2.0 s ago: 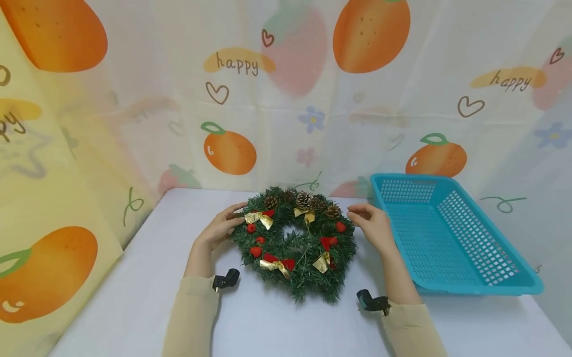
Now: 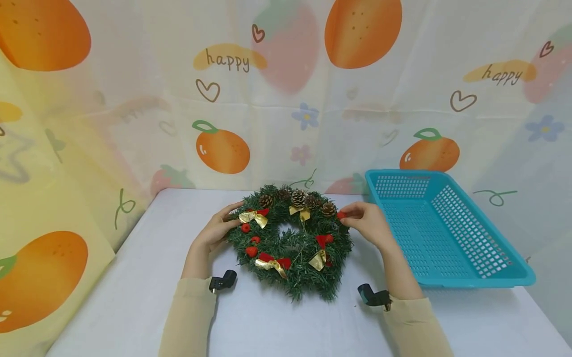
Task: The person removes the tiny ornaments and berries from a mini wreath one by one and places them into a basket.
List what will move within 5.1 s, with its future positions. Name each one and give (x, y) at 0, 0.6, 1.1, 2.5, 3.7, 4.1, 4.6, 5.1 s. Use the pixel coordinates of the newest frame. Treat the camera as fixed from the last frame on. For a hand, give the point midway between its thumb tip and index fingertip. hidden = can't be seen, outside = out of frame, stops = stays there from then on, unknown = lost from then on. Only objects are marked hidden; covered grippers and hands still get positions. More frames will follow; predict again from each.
small red berry ornament: (341, 215) (360, 201) (393, 177) (424, 184) (409, 253) stops
right hand: (336, 217) (353, 201) (386, 177) (413, 185) (402, 202) (402, 201) (404, 194) (410, 181)

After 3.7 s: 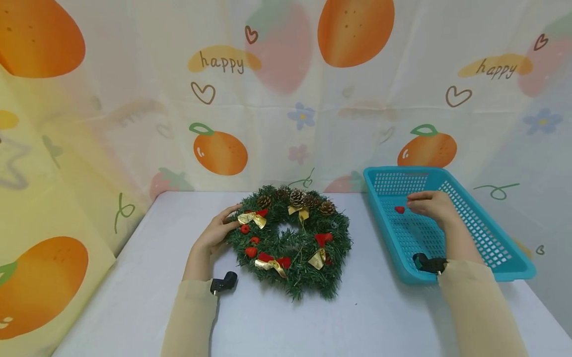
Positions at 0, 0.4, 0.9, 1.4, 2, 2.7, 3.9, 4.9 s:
right hand: (400, 199) (400, 197) (402, 191) (407, 178) (386, 179) (349, 209) (324, 231) (323, 235)

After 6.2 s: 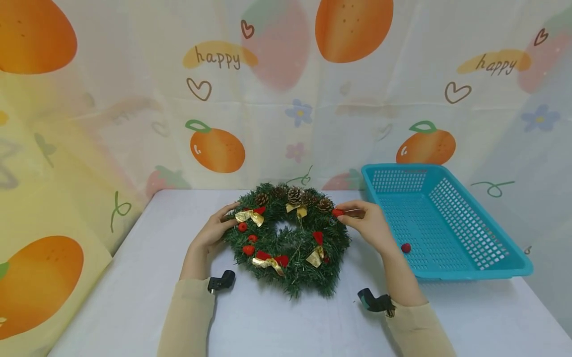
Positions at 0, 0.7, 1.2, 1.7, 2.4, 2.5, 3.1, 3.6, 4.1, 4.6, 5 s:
small red berry ornament: (338, 212) (377, 177) (402, 163) (412, 172) (409, 180) (409, 180) (438, 239) stops
right hand: (332, 212) (370, 175) (394, 161) (404, 170) (400, 178) (400, 178) (402, 176) (403, 172) (401, 168) (397, 166) (388, 163)

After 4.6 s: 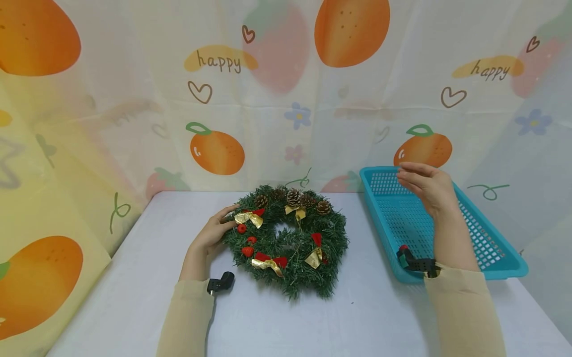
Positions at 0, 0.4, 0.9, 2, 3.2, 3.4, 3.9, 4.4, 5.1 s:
right hand: (394, 168) (386, 165) (371, 170) (323, 195) (261, 213) (258, 217) (247, 230) (244, 243) (241, 250)

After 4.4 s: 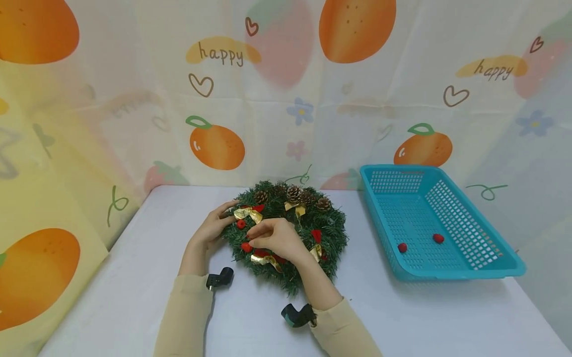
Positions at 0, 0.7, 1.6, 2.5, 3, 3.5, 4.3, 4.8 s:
small red berry ornament: (246, 247) (246, 247) (246, 246) (252, 237) (274, 221) (312, 202) (385, 193) (416, 196)
right hand: (244, 238) (240, 246) (241, 246) (246, 237) (267, 219) (304, 201) (373, 191) (402, 194)

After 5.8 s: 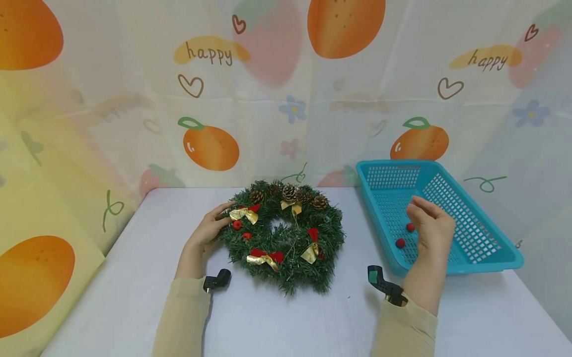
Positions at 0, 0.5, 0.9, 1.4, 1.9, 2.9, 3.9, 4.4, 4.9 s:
right hand: (404, 199) (403, 198) (402, 197) (389, 190) (380, 186) (299, 190) (248, 215) (243, 225) (240, 233)

